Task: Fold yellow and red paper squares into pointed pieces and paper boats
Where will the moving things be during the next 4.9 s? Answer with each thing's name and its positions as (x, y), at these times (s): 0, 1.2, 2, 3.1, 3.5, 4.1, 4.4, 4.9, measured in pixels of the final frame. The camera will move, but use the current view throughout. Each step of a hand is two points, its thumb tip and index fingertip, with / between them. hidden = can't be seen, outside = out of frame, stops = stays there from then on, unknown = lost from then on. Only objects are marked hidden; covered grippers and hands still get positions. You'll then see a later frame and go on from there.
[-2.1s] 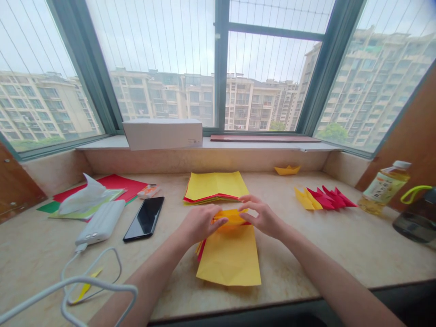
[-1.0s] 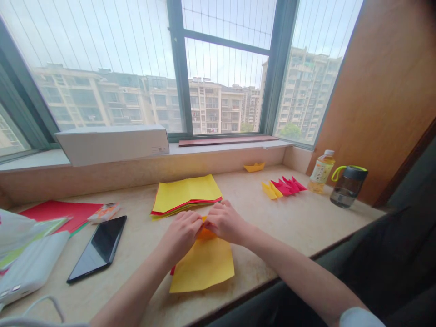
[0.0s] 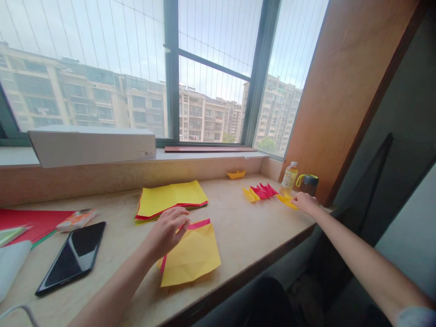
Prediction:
folded yellow paper boat: (287, 201) (284, 205) (275, 203) stops
yellow paper square: (191, 254) (191, 254) (192, 254) (196, 216) (194, 216) (199, 214) (201, 214) (196, 211)
left hand: (189, 223)/(190, 225) (189, 233)/(192, 231) (176, 233)/(178, 238) (185, 212)/(185, 210) (182, 215)/(182, 213) (181, 214)/(180, 200) (182, 216)/(187, 213) (184, 214)/(182, 205)
right hand: (293, 201)/(293, 204) (289, 204)/(289, 206) (201, 233)/(197, 231) (206, 208)/(208, 210) (207, 210)/(207, 209) (212, 200)/(217, 192) (212, 200)/(217, 196) (208, 206)/(206, 198)

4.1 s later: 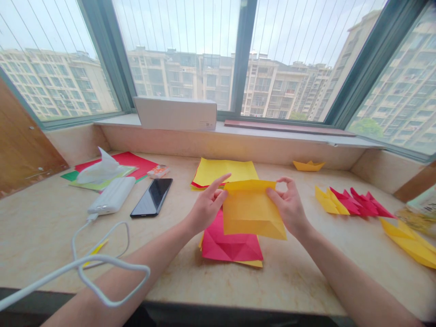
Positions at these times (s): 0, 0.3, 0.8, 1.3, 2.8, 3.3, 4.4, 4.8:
yellow paper square: (251, 209) (253, 209) (246, 201) (244, 201) (248, 232) (247, 207) (245, 199) (237, 206)
left hand: (229, 193)/(229, 176) (229, 196)/(236, 194) (232, 194)/(231, 182) (227, 192)/(230, 192) (241, 213)/(249, 224) (245, 204)/(250, 205) (245, 203)/(247, 199) (229, 187)/(239, 189)
right hand: (268, 189)/(276, 180) (269, 189)/(276, 185) (262, 194)/(260, 182) (262, 194)/(260, 192) (255, 210)/(246, 209) (256, 201)/(252, 192) (260, 198)/(253, 196) (261, 208)/(249, 209)

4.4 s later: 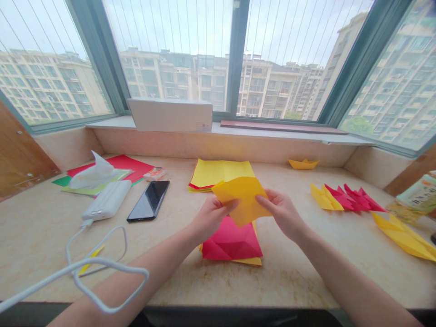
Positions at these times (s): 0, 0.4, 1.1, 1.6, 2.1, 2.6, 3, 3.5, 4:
yellow paper square: (243, 199) (235, 206) (239, 196) (242, 206) (237, 202) (238, 208) (245, 197) (249, 196) (248, 200)
left hand: (242, 202)/(245, 199) (226, 187)/(237, 189) (236, 198)/(231, 188) (240, 201)/(244, 205) (240, 201)/(242, 203) (236, 197)/(236, 198) (233, 193)/(234, 189) (232, 204)/(239, 203) (242, 205)/(239, 197)
right hand: (257, 197)/(250, 195) (258, 207)/(246, 208) (257, 195)/(252, 181) (248, 205)/(247, 201) (250, 208)/(240, 195) (247, 213)/(238, 203) (258, 196)/(257, 182) (271, 187)/(265, 188) (260, 191)/(261, 181)

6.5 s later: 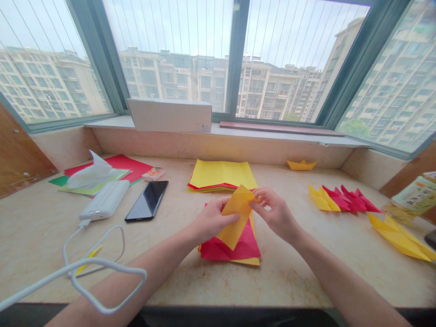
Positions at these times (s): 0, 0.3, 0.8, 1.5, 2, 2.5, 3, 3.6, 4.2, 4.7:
yellow paper square: (237, 215) (237, 208) (236, 206) (235, 205) (237, 207) (235, 218) (234, 218) (236, 216) (246, 217) (253, 230)
left hand: (245, 218)/(245, 207) (242, 212)/(243, 209) (240, 202)/(241, 210) (240, 203)/(240, 210) (242, 205)/(240, 211) (245, 211)/(242, 214) (244, 210)/(241, 213) (240, 206)/(241, 208) (246, 216)/(245, 198) (249, 223)/(248, 224)
right hand: (251, 202)/(252, 200) (256, 202)/(255, 204) (255, 212)/(252, 212) (248, 213)/(236, 202) (259, 199)/(251, 191) (248, 206)/(242, 200) (246, 208)/(242, 199) (248, 205)/(244, 198) (249, 206)/(245, 200) (248, 209)/(249, 196)

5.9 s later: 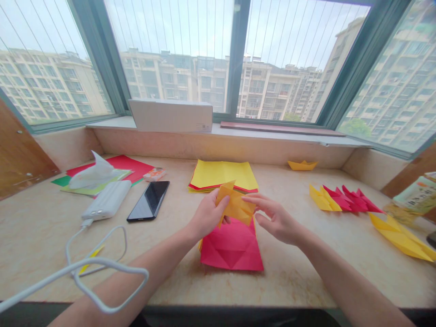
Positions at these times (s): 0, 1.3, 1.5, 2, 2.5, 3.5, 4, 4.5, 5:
yellow paper square: (236, 204) (247, 217) (242, 210) (236, 203) (235, 206) (247, 203) (244, 202) (245, 201) (247, 208)
left hand: (234, 196)/(231, 199) (247, 217)/(244, 221) (240, 209)/(238, 218) (239, 198)/(239, 206) (239, 203)/(241, 211) (243, 204)/(237, 205) (241, 202)/(237, 204) (234, 201)/(237, 198) (246, 212)/(243, 214)
right hand: (256, 216)/(241, 200) (252, 201)/(248, 203) (250, 203)/(247, 192) (241, 214)/(239, 198) (246, 211)/(245, 209) (254, 201)/(256, 187) (252, 200)/(251, 194) (259, 197)/(256, 196) (256, 202)/(252, 208)

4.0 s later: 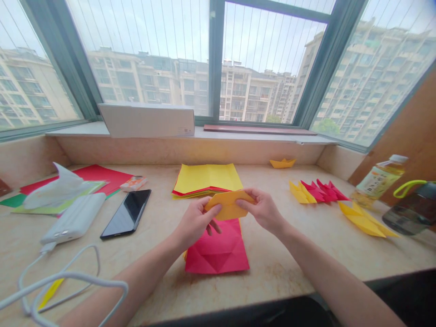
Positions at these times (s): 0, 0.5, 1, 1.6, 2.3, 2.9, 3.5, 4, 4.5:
yellow paper square: (229, 204) (229, 204) (232, 211) (230, 212) (230, 209) (230, 207) (230, 213) (229, 212) (228, 211)
left hand: (225, 205)/(223, 207) (218, 205)/(222, 201) (231, 214)/(228, 217) (233, 221)/(233, 206) (227, 219)/(232, 205) (228, 218)/(233, 214) (225, 217)/(231, 217) (228, 215)/(223, 226) (231, 217)/(226, 228)
right hand: (236, 202)/(235, 196) (242, 199)/(239, 197) (240, 204)/(236, 210) (238, 203)/(235, 202) (239, 199)/(240, 191) (236, 207)/(236, 187) (231, 210)/(231, 194) (230, 209)/(230, 209) (231, 212)/(231, 233)

